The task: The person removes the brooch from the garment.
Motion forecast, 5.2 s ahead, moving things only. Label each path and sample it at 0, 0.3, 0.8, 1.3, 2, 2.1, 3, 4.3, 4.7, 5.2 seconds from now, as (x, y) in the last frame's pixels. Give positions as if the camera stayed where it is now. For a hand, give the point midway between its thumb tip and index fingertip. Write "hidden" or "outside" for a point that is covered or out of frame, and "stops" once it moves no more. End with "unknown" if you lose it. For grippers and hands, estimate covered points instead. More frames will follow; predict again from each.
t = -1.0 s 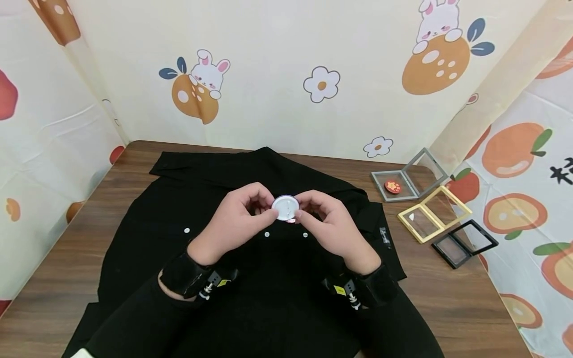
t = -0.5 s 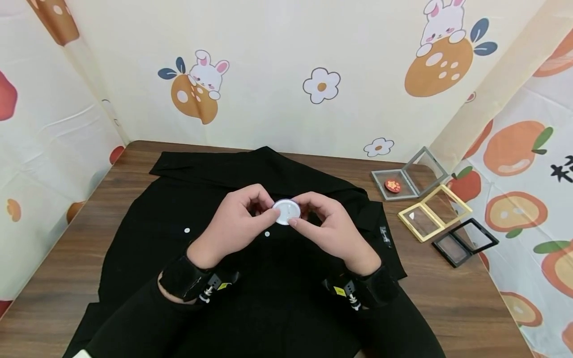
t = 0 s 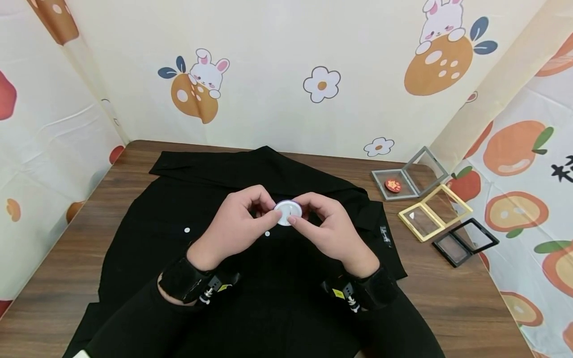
purple round badge: (287, 213) (288, 213) (290, 215) (290, 214) (289, 214) (289, 214) (293, 223) (330, 226) (367, 224) (411, 207)
left hand: (277, 215) (277, 216) (278, 218) (278, 217) (279, 214) (280, 215) (285, 225) (273, 207) (262, 212) (260, 217)
right hand: (289, 215) (289, 215) (291, 215) (291, 214) (289, 214) (290, 216) (288, 220) (327, 223) (367, 224) (408, 211)

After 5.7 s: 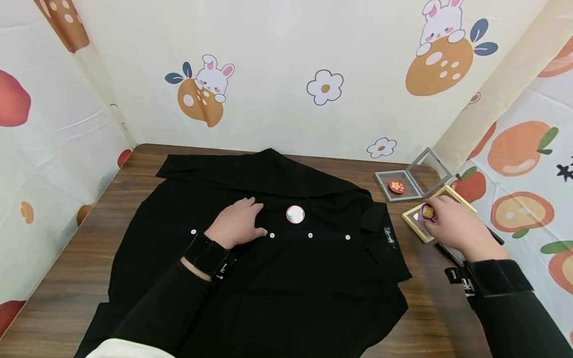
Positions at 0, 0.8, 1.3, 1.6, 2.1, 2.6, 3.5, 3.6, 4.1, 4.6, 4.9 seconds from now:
left hand: (263, 219) (263, 220) (262, 221) (263, 220) (276, 212) (283, 213) (283, 218) (283, 218) unknown
right hand: (426, 213) (427, 221) (426, 220) (419, 214) (358, 203) (308, 208) (292, 219) stops

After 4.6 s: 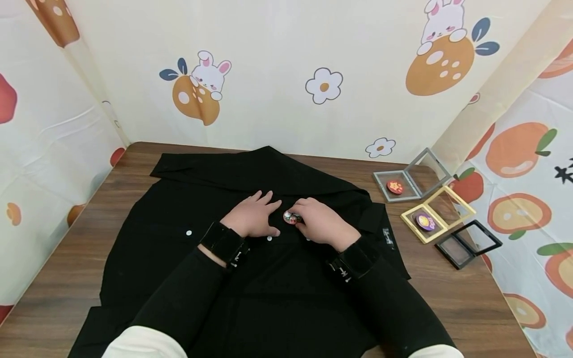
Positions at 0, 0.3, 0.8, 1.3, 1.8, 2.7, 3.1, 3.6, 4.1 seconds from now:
red-rimmed patterned round badge: (292, 218) (291, 215) (291, 211) (290, 208) stops
right hand: (291, 221) (291, 218) (292, 213) (293, 209) (292, 204) (292, 203) (291, 210) (291, 213) (290, 221)

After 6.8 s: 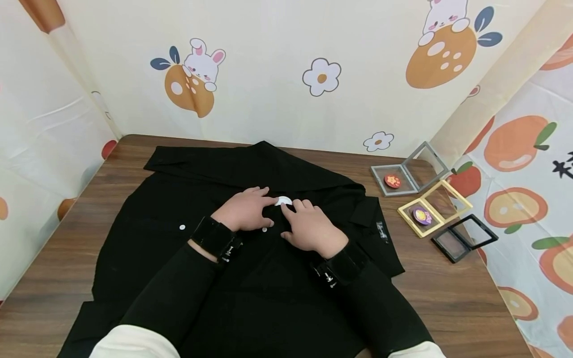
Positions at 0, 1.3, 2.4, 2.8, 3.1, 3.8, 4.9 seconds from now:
red-rimmed patterned round badge: (284, 201) (285, 201) (285, 200) (283, 201) (279, 201) (274, 201) (272, 196)
left hand: (275, 212) (276, 201) (281, 199) (277, 199) (276, 198) (272, 196) (266, 192)
right hand: (280, 221) (280, 221) (281, 221) (282, 221) (284, 219) (290, 215) (285, 205)

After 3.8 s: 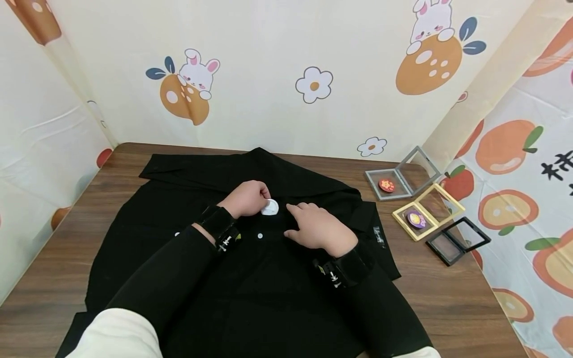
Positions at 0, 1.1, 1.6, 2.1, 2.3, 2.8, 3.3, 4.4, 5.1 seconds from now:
right hand: (285, 220) (281, 210) (276, 202) stops

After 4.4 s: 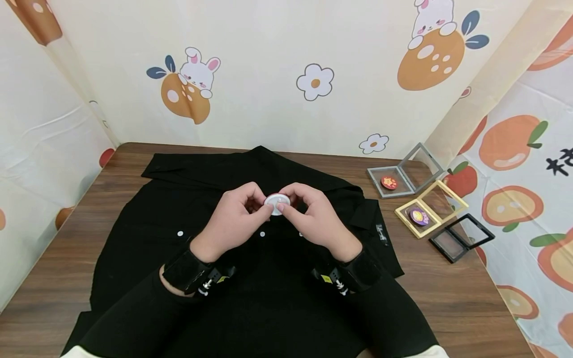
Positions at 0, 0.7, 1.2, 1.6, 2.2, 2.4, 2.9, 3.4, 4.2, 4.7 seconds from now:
red-rimmed patterned round badge: (277, 204) (277, 202) (275, 202) (275, 202) (274, 205) (274, 206) (278, 209) (284, 214) (286, 221) (287, 220)
left hand: (269, 208) (269, 207) (269, 207) (268, 206) (268, 204) (268, 205) (271, 210) (277, 217) (279, 222) (279, 221)
right hand: (277, 203) (275, 201) (275, 201) (275, 201) (274, 204) (278, 209) (289, 207) (284, 211) (284, 220) (286, 218)

